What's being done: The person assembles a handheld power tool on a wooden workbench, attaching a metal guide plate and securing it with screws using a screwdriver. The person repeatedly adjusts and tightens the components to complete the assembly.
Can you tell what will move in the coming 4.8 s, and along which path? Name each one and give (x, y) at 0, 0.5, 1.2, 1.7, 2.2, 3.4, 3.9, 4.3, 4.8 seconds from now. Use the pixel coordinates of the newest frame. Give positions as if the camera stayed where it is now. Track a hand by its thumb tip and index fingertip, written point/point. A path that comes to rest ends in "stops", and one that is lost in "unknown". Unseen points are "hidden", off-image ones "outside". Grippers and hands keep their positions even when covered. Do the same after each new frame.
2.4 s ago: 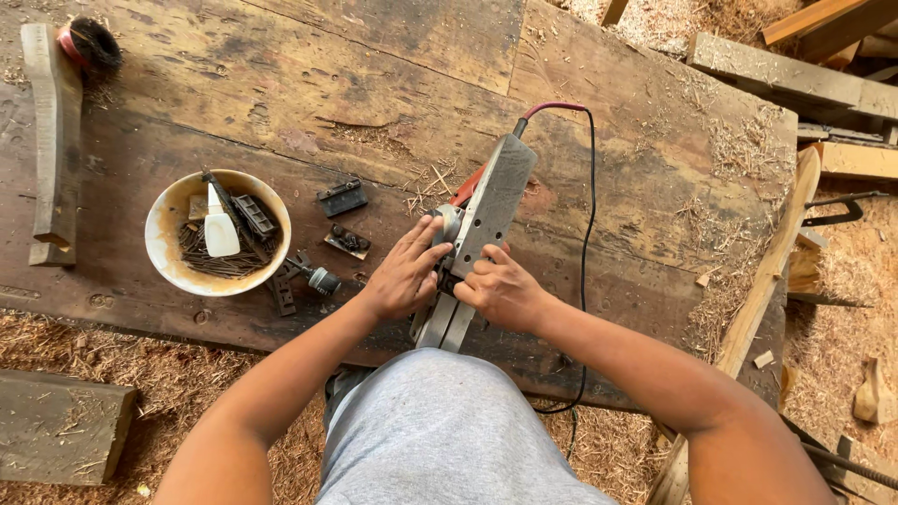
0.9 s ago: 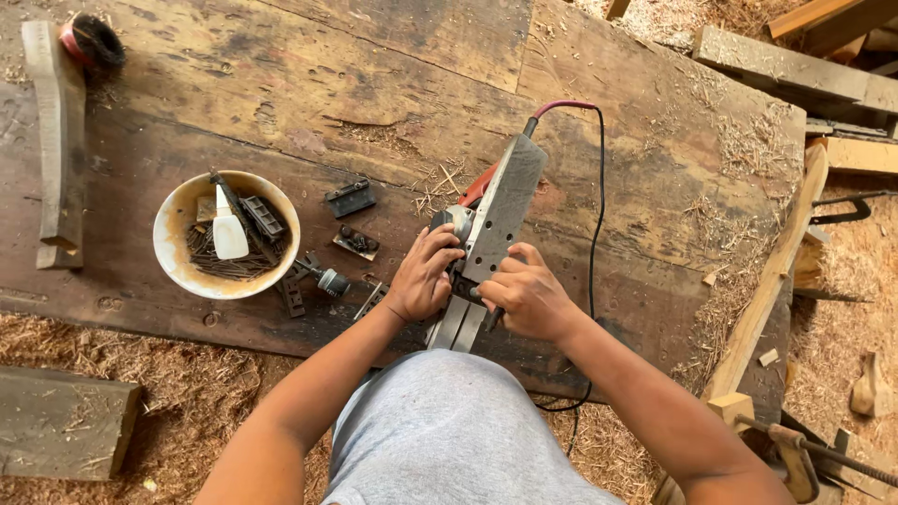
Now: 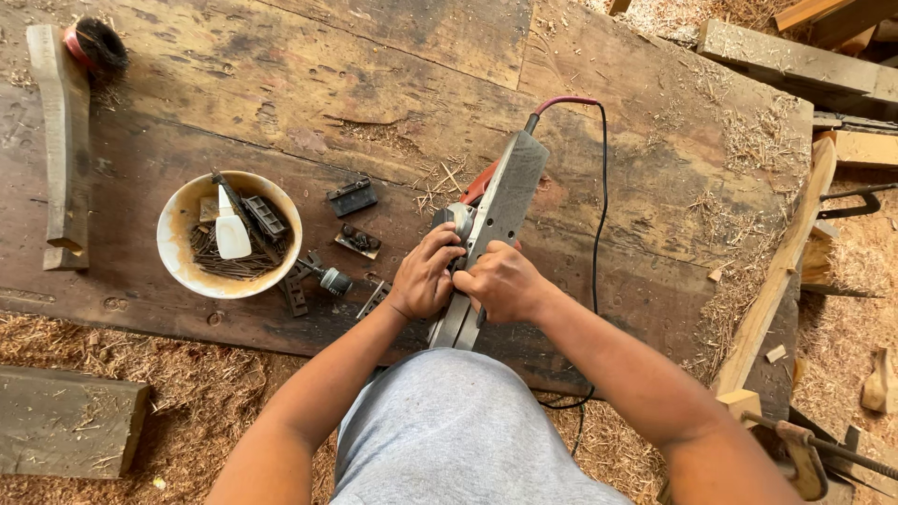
T-handle socket wrench: (478, 307) (477, 312) (550, 286) (546, 330) (534, 319) (531, 306) stops
planer blade with metal holder: (373, 300) (373, 300) (373, 300) hidden hidden hidden (365, 311) (501, 299) (481, 286)
left hand: (446, 274)/(461, 251) (446, 274)/(459, 253) (440, 286)/(459, 253) (444, 291)/(455, 253) (449, 284)/(454, 253) (366, 298)/(384, 269) (372, 302)/(371, 286) (507, 304)/(497, 281) (437, 289)/(427, 241)
right hand: (477, 291)/(475, 289) (476, 296)/(478, 292) (523, 287)/(521, 270) (521, 331)/(515, 322) (507, 333)/(510, 318) (510, 322)/(521, 297) (522, 319)/(535, 294) (526, 300)/(515, 290) (507, 280)/(501, 276)

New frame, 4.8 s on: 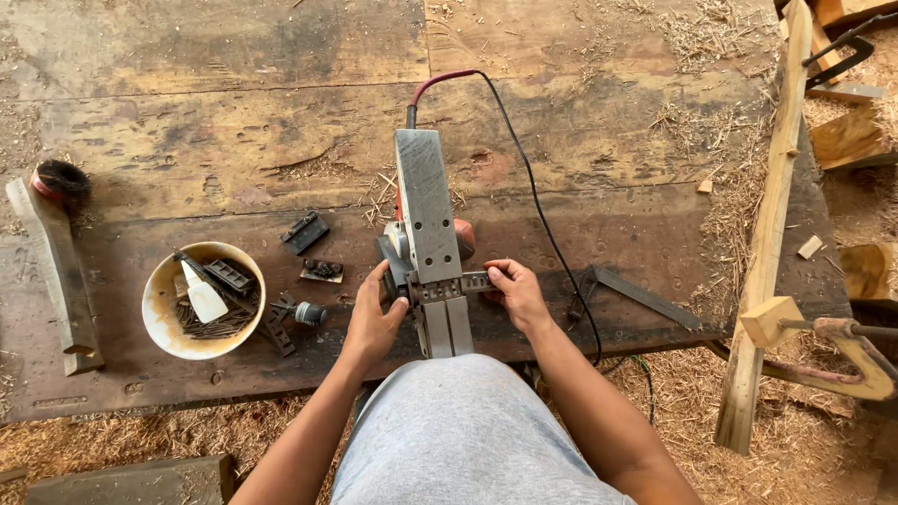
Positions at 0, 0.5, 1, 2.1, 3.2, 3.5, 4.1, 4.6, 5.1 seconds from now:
planer blade with metal holder: (470, 283) (462, 288) (445, 294) (431, 298) stops
black curved blade clamp plate: (321, 272) (321, 272) (321, 272) (321, 272) (321, 272) (321, 272) (321, 272) (321, 272) (310, 246)
small dark bolts: (324, 268) (324, 268) (324, 268) (324, 268) hidden hidden (326, 261) (301, 264) hidden
left hand: (404, 300)/(384, 259) (407, 299)/(386, 261) (407, 301)/(385, 262) (399, 304)/(383, 267) (337, 273)/(340, 264) (334, 266)/(342, 263) (328, 264)/(325, 256) (300, 236)/(314, 239) (324, 258)/(321, 252)
right hand: (490, 271)/(485, 268) (481, 275)/(476, 270) (470, 277)/(475, 261) (455, 290)/(465, 295) (470, 294)/(472, 297) (472, 299)/(475, 300) (472, 306)/(475, 303) stops

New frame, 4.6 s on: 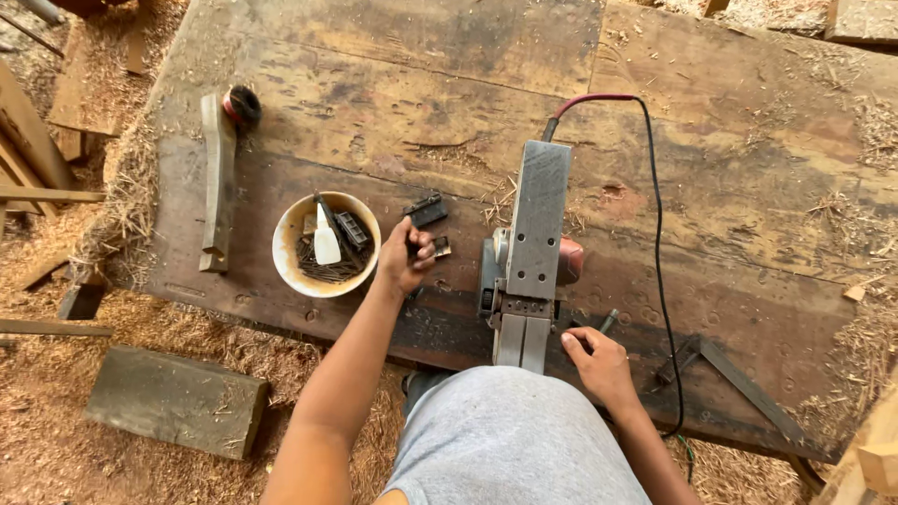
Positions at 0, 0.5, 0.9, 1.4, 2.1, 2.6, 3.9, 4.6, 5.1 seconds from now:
black curved blade clamp plate: (438, 248) (437, 235) (551, 325) (543, 317) (537, 314) (535, 312) (540, 355) (528, 315) (523, 316)
left hand: (416, 223)/(426, 228) (431, 249)/(428, 243) (533, 337)/(516, 322) (512, 319)/(497, 316) (510, 315)/(490, 312) (507, 313)/(494, 310) (527, 328)/(548, 339) (492, 303)/(476, 290) (490, 308)/(477, 292)
right hand: (567, 338)/(569, 336) (571, 336)/(571, 333) (565, 333)/(562, 330) (548, 322)/(553, 321) (546, 311)/(553, 319) (546, 316)/(552, 324) (544, 341)/(546, 330) (551, 318)/(551, 311) (541, 316)/(557, 317)

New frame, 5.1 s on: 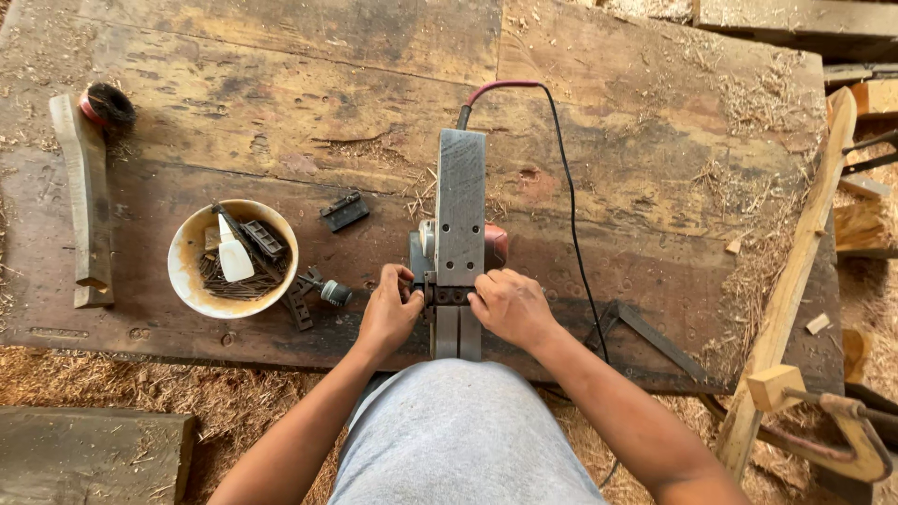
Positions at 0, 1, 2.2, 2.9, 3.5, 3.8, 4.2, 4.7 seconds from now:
black curved blade clamp plate: (452, 296) (447, 300) (457, 291) (460, 290) (461, 289) (472, 282) stops
left hand: (420, 295)/(405, 279) (445, 304)/(453, 285) (438, 301)/(447, 292) (442, 302)/(454, 294) (452, 298)/(454, 284) (452, 290)/(465, 279) (452, 287)/(468, 275) (462, 288)/(466, 268)
right hand: (470, 296)/(485, 295) (447, 323)/(453, 307) (469, 298)/(463, 289) (472, 297)/(467, 289) (461, 298)/(466, 285) (475, 292)/(487, 280) (482, 291)/(486, 279) (483, 287)/(488, 276)

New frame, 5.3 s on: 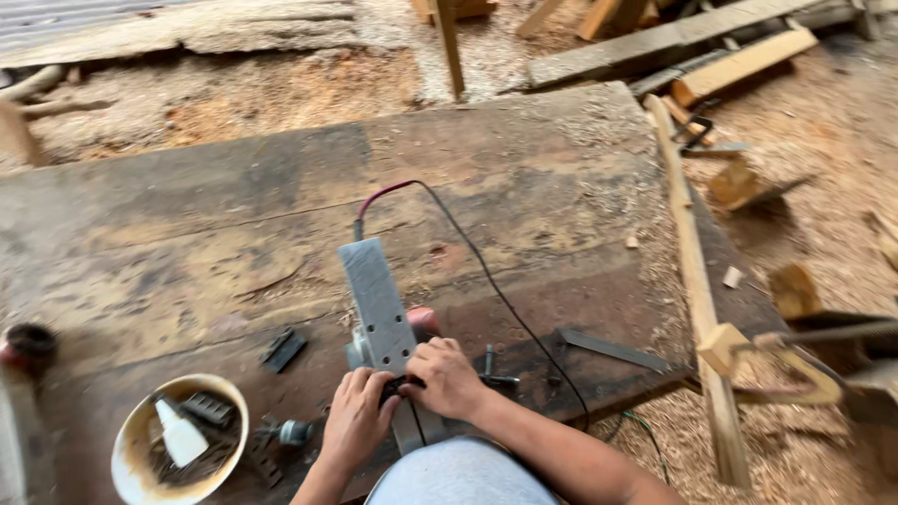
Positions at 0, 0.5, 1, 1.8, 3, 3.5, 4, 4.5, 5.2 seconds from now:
left hand: (388, 400)/(389, 382) (379, 400)/(375, 393) (379, 411)/(372, 398) (378, 411)/(373, 392) (391, 398)/(395, 384) (390, 397)/(391, 384) (390, 397)/(387, 387) (381, 398)/(380, 390) (378, 399)/(374, 391)
right hand: (406, 390)/(410, 377) (393, 396)/(395, 386) (389, 400)/(385, 385) (392, 399)/(393, 387) (408, 389)/(410, 378) (406, 390)/(407, 379) (404, 390)/(407, 384) (396, 390)/(400, 384) (396, 391)/(396, 382)

